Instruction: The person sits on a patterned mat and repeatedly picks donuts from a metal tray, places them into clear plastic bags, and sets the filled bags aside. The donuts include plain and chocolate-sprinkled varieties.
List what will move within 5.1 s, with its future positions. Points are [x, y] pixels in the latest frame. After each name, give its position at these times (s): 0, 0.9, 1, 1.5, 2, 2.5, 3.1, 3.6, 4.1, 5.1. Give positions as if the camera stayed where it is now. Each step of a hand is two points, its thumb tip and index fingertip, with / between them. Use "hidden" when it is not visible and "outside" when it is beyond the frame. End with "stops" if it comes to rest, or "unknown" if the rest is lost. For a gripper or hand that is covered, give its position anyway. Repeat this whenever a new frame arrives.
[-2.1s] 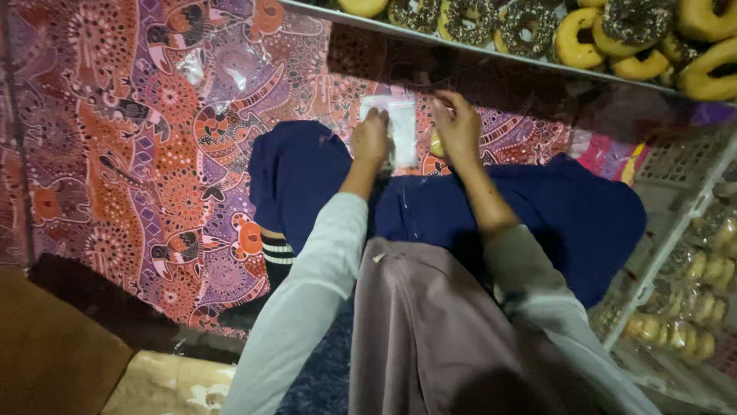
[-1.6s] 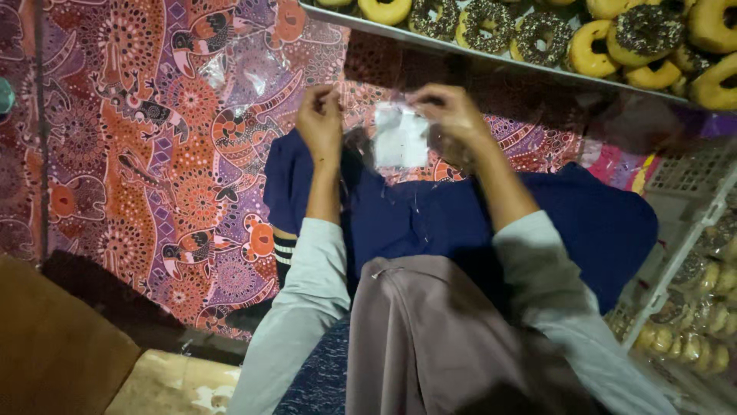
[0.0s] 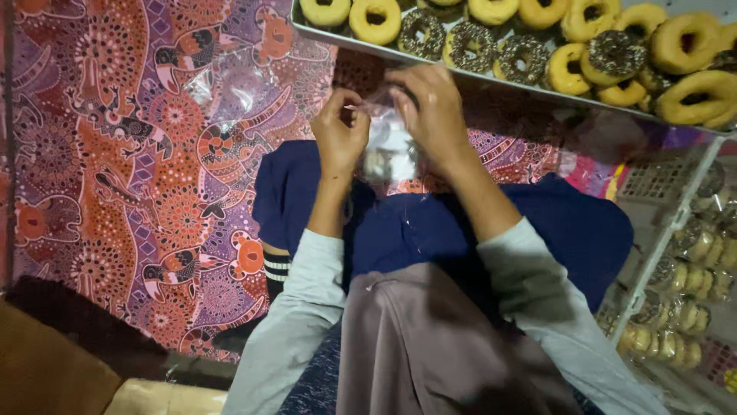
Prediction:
yellow donut in clear wrapper: [449, 160] [449, 160] [449, 160] [449, 160] [449, 160] [449, 160] [449, 160] [449, 160] [488, 195] [590, 286]
chocolate-sprinkled donut: outside outside outside [377, 88] [320, 217] [329, 228] [327, 224] [302, 168] [443, 167] [599, 276]
clear plastic bag: [382, 129] [340, 85] [336, 83] [341, 90] [322, 200] [331, 220] [326, 210] [311, 162] [439, 166] [583, 271]
left hand: [359, 110]/[359, 105] [294, 68]/[316, 55] [288, 73]/[311, 55] [313, 116]/[318, 78] [290, 207]/[296, 203] [316, 210]/[319, 202] [281, 197]/[302, 193] [288, 207]/[291, 214] [414, 172]/[405, 174] [569, 316]/[607, 322]

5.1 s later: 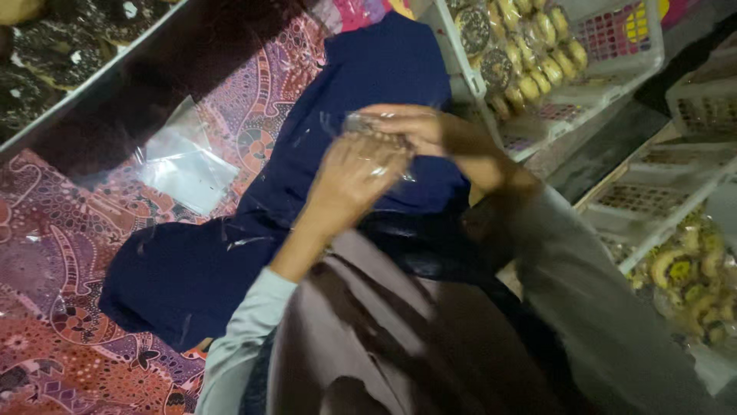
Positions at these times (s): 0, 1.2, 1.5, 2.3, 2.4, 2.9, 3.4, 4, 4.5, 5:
clear plastic bag: hidden [139, 148] [134, 198] [154, 207] [145, 199] [157, 201] [183, 184] [190, 162] [156, 177] [16, 180]
left hand: [380, 179]/[399, 158] [119, 150]/[114, 144] [108, 194]/[96, 195] [110, 210]/[108, 213] [114, 212]/[104, 216] [112, 212]/[111, 213] [158, 190]/[154, 184] [170, 160]/[165, 156] [154, 180]/[122, 180] [71, 206]/[7, 215]
right hand: [397, 112]/[374, 110] [300, 73]/[288, 53] [123, 181]/[109, 177] [138, 193]/[136, 187] [145, 190]/[148, 182] [154, 176]/[148, 170] [168, 162]/[161, 143] [195, 138]/[184, 119] [166, 162]/[165, 157] [85, 196]/[16, 162]

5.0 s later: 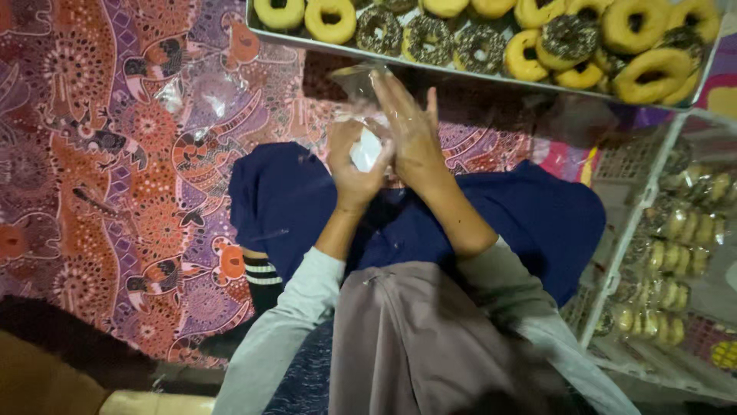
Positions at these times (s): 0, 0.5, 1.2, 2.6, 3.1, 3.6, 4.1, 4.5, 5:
chocolate-sprinkled donut: [444, 5] outside [326, 104] [279, 218] [310, 220] [326, 192] [432, 168] [445, 162] [445, 162]
clear plastic bag: [368, 101] [332, 90] [333, 111] [275, 208] [310, 210] [328, 189] [432, 165] [445, 161] [445, 161]
clear plastic bag: hidden hidden hidden hidden hidden hidden [377, 161] [373, 147] [392, 150]
left hand: [375, 140]/[355, 116] [296, 75]/[309, 68] [303, 119]/[315, 96] [274, 209]/[279, 200] [275, 207]/[291, 202] [317, 203]/[316, 207] [367, 142]/[368, 137] [379, 144]/[362, 126] [379, 148]/[376, 138]
right hand: [370, 137]/[373, 91] [436, 6]/outside [333, 127]/[363, 81] [342, 202]/[333, 183] [328, 186]/[320, 188] [358, 189]/[360, 181] [432, 146]/[440, 136] [386, 136]/[386, 132] [395, 158]/[389, 128]

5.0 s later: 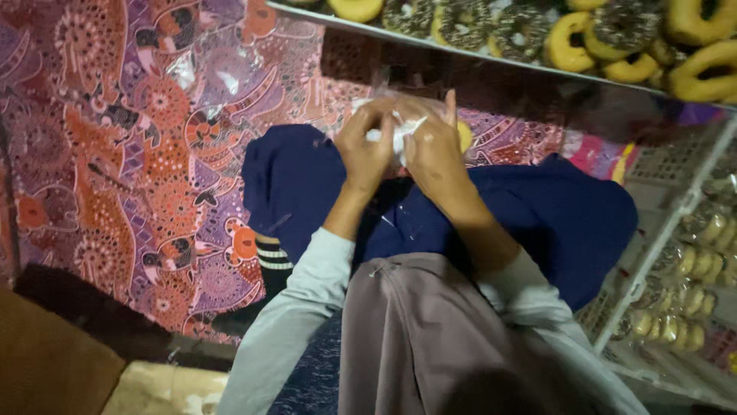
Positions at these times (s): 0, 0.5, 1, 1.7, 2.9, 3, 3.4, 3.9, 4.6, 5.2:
chocolate-sprinkled donut: hidden outside [403, 42] [331, 128] [315, 191] [319, 200] [327, 203] [328, 217] [323, 210] [319, 194]
clear plastic bag: [401, 118] [376, 66] [352, 38] [320, 135] [313, 176] [316, 180] [328, 185] [338, 199] [329, 189] [324, 192]
left hand: [386, 114]/[383, 102] [332, 33]/[337, 30] [299, 24]/[319, 5] [312, 137]/[312, 126] [294, 193]/[280, 178] [275, 195]/[273, 180] [302, 187]/[312, 185] [308, 190]/[319, 189] [298, 188]/[307, 184] [294, 201]/[300, 208]
right hand: [403, 127]/[398, 91] outside [392, 66]/outside [325, 136]/[333, 90] [332, 192]/[326, 166] [333, 187]/[326, 166] [351, 143]/[340, 160] [358, 126]/[352, 114] [367, 178]/[358, 165] [353, 186]/[355, 189]

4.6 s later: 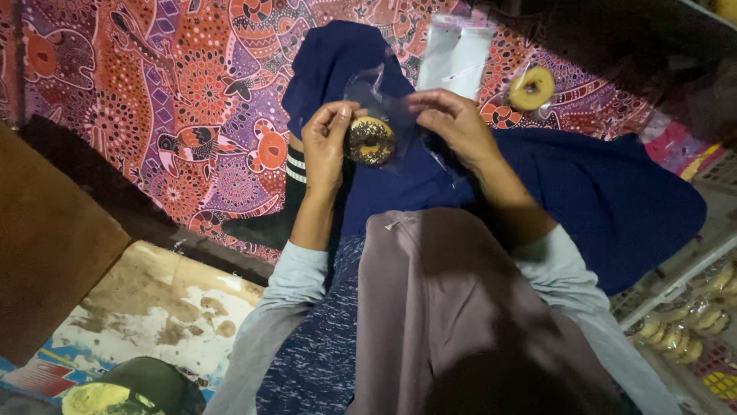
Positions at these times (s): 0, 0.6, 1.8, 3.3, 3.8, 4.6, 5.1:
chocolate-sprinkled donut: [370, 141] [372, 122] [539, 73] hidden hidden hidden hidden
clear plastic bag: [378, 121] [373, 123] [539, 73] hidden hidden hidden hidden
clear plastic bag: hidden hidden hidden hidden hidden [460, 33] [486, 37]
left hand: [346, 110]/[356, 109] [339, 124]/[343, 134] [521, 74]/[500, 65] [509, 146]/[518, 133] outside [456, 23]/[457, 18] [481, 18]/[480, 19]
right hand: [422, 119]/[415, 101] [406, 123]/[406, 128] [546, 69]/[562, 65] unknown

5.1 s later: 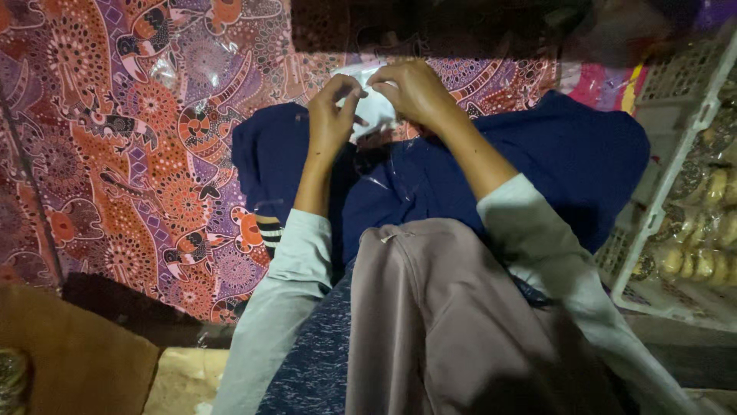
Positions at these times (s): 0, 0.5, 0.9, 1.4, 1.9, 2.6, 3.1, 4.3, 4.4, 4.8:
chocolate-sprinkled donut: hidden hidden hidden hidden outside [301, 69] [317, 202] [311, 185] [298, 178] [319, 177]
clear plastic bag: [368, 104] [363, 95] [358, 90] [263, 44] [258, 59] [256, 84] [292, 190] [287, 182] [274, 177] [300, 167]
left hand: [356, 94]/[357, 94] [320, 92]/[319, 85] [347, 101]/[343, 99] [230, 57]/[230, 49] [225, 77]/[233, 49] [279, 113]/[247, 100] [258, 188]/[268, 182] [259, 191]/[268, 181] [263, 192]/[267, 179] [244, 193]/[276, 169]
right hand: [374, 89]/[372, 81] [383, 73]/[384, 71] [352, 102]/[333, 91] unknown

